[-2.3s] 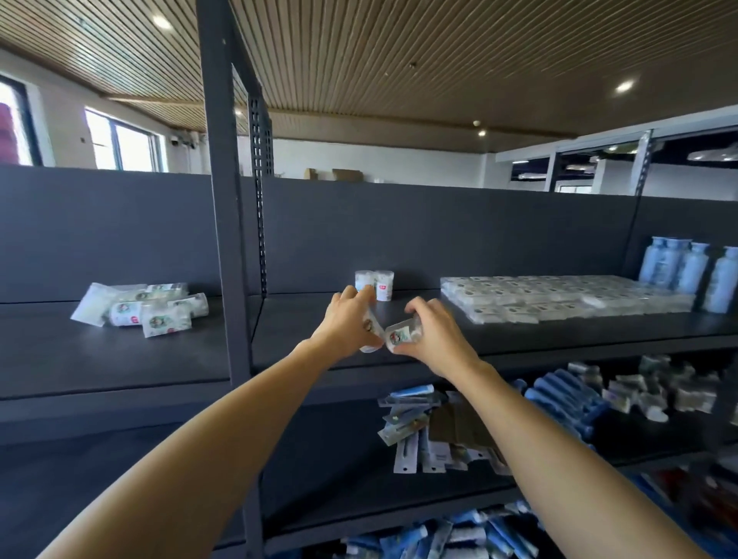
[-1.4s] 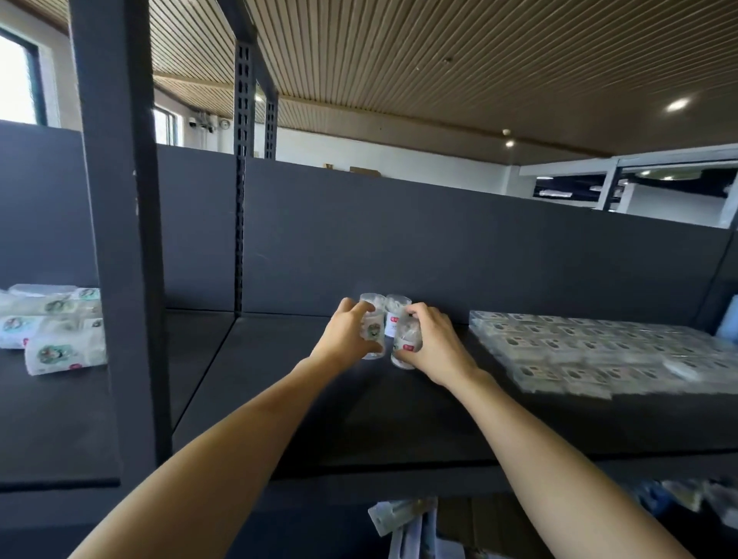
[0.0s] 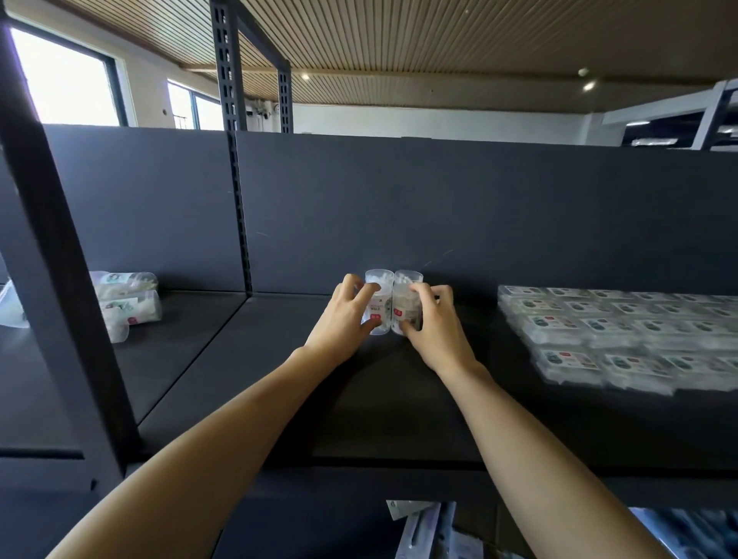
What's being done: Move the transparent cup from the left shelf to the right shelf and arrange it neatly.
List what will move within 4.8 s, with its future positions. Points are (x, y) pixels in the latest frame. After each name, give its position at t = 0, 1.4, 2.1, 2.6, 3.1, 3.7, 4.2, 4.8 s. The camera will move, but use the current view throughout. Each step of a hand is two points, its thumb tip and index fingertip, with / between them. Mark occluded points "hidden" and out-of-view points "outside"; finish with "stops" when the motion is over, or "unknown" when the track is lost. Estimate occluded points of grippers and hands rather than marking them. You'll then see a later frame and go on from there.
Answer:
left hand: (377, 322)/(375, 291) (384, 318)/(370, 285) (384, 321)/(379, 280) (380, 308)/(379, 290) (376, 302)/(379, 282) (373, 306)/(385, 285) (362, 311)/(370, 285) (256, 404)/(271, 366)
right hand: (402, 323)/(411, 288) (402, 309)/(405, 286) (416, 301)/(409, 280) (412, 299)/(398, 279) (421, 304)/(409, 287) (425, 305)/(413, 284) (423, 308)/(408, 292) (310, 390)/(300, 364)

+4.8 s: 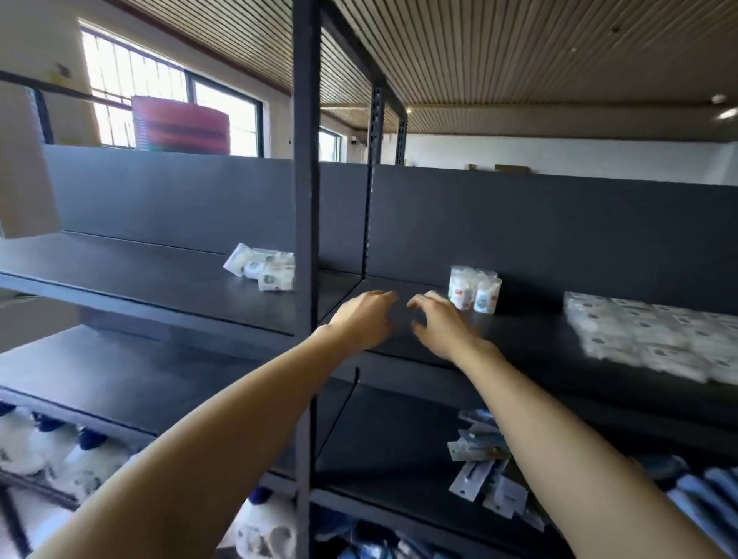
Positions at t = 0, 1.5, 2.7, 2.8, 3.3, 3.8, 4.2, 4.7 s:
transparent cup with label: (238, 259) (237, 254) (234, 296) (238, 305) (313, 344) (396, 350) (439, 315) (462, 307)
transparent cup with label: (277, 278) (287, 279) (269, 308) (272, 320) (380, 370) (440, 372) (482, 327) (500, 319)
left hand: (385, 320)/(393, 303) (228, 266)/(238, 249) (222, 293)/(246, 277) (225, 301)/(249, 285) (301, 344)/(332, 323) (389, 347)/(421, 327) (434, 312)/(458, 294) (451, 300)/(473, 294)
right hand: (414, 321)/(409, 307) (264, 274)/(262, 260) (219, 295)/(238, 281) (222, 302)/(238, 290) (331, 336)/(346, 334) (404, 341)/(428, 343) (456, 300)/(475, 299) (488, 327)/(498, 303)

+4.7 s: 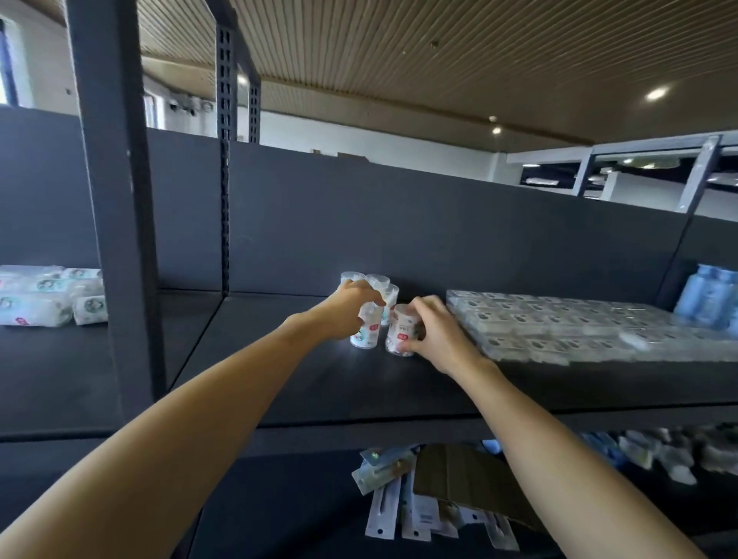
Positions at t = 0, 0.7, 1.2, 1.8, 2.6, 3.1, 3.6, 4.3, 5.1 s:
transparent cup with label: (367, 326) (364, 318) (359, 315) stops
transparent cup with label: (402, 331) (385, 319) (380, 316) (381, 311) (387, 315) stops
transparent cup with label: (32, 309) (32, 309) (32, 309) (32, 309) (32, 309) (32, 309) (32, 309) outside outside
transparent cup with label: (92, 308) (92, 308) (92, 308) (92, 308) (92, 308) (92, 308) (92, 308) (58, 326) (73, 481)
left hand: (355, 321)/(378, 310) (359, 322)/(371, 300) (350, 315)/(361, 302) (337, 313)/(337, 296) (8, 501)/(34, 463) outside outside/(19, 278) outside/(13, 304) outside/(29, 407)
right hand: (400, 348)/(407, 318) (385, 330)/(393, 305) (384, 328)/(388, 296) (382, 326)/(382, 309) (108, 474)/(103, 464) outside (92, 326)/(96, 289) (53, 344)/(67, 304) (46, 513)/(77, 432)

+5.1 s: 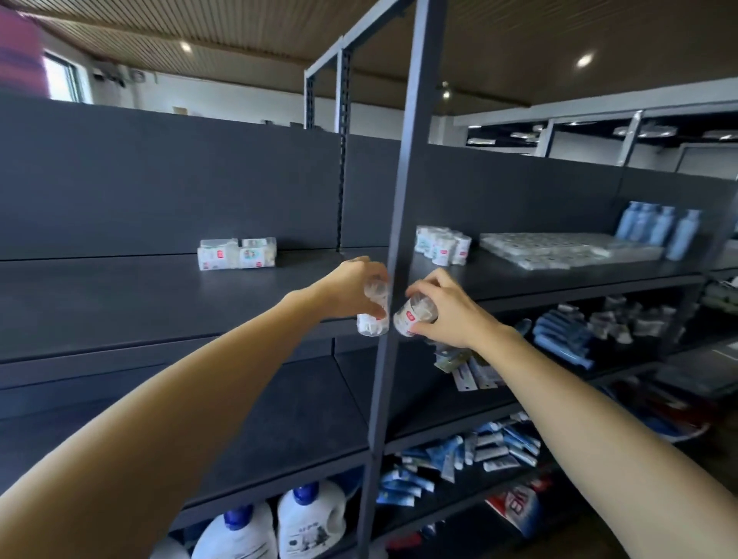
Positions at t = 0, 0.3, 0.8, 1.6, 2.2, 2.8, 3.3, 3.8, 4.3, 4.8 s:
transparent cup with label: (374, 308) (434, 306) (494, 283) (462, 264) (457, 259) stops
transparent cup with label: (415, 315) (465, 301) (513, 286) (475, 262) (471, 258) stops
left hand: (382, 316)/(386, 286) (445, 310)/(446, 288) (501, 284)/(499, 260) (463, 269)/(464, 247) (459, 264)/(460, 243) (460, 275)/(454, 260) (445, 327)/(440, 316) (358, 340)/(344, 316) (264, 289)/(254, 270) (234, 270)/(227, 246)
right hand: (412, 327)/(407, 296) (468, 314)/(466, 277) (526, 293)/(515, 263) (485, 265)/(477, 248) (479, 260)/(475, 241) (479, 276)/(475, 273) (462, 318)/(452, 313) (387, 332)/(373, 316) (294, 281)/(288, 266) (272, 267)/(269, 248)

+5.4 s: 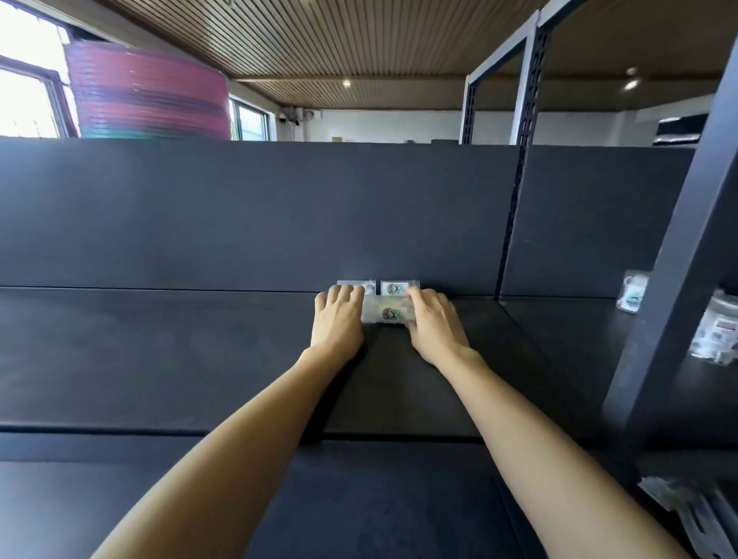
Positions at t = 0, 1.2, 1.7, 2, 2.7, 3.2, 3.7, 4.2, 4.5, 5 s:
transparent cup with label: (355, 308) (398, 355) (634, 522) outside outside outside outside stops
transparent cup with label: (394, 310) (454, 384) outside outside outside outside outside outside stops
left hand: (349, 321)/(358, 299) (405, 372)/(396, 322) outside/(666, 469) outside outside outside outside outside outside (449, 471)/(440, 415)
right hand: (409, 323)/(412, 288) (460, 398)/(457, 353) outside outside outside outside outside outside outside (524, 470)/(510, 442)

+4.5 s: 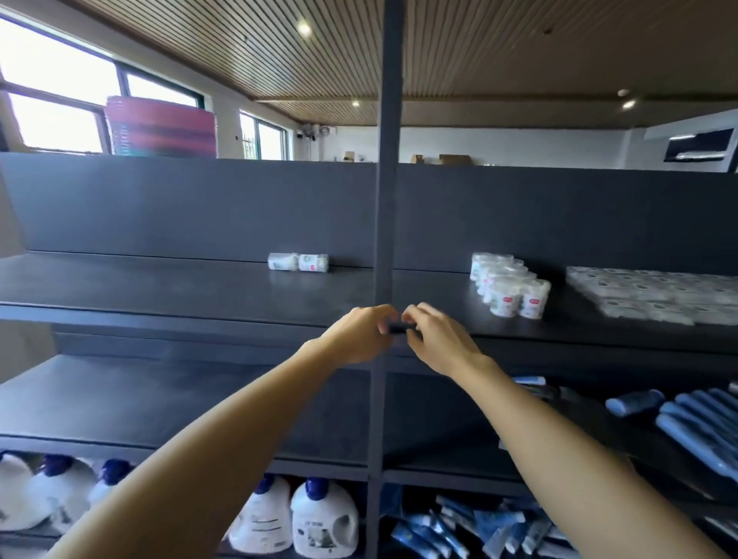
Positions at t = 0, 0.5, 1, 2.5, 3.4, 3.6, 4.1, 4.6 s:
transparent cup with label: (283, 262) (283, 262) (283, 262) (265, 271) (445, 325) (494, 321) (515, 314) (510, 312)
transparent cup with label: (312, 263) (312, 263) (312, 263) (298, 278) (484, 319) (526, 320) (546, 318) (534, 313)
left hand: (390, 336)/(398, 325) (258, 315)/(264, 295) (269, 281)/(271, 266) (269, 260)/(271, 252) (452, 317)/(457, 301) (499, 315)/(495, 295) (522, 306)/(521, 295) (512, 302)/(515, 285)
right hand: (413, 328)/(407, 323) (299, 321)/(298, 310) (300, 276)/(300, 264) (285, 275)/(300, 258) (484, 318)/(480, 284) (531, 323)/(528, 287) (559, 315)/(548, 297) (550, 311)/(548, 293)

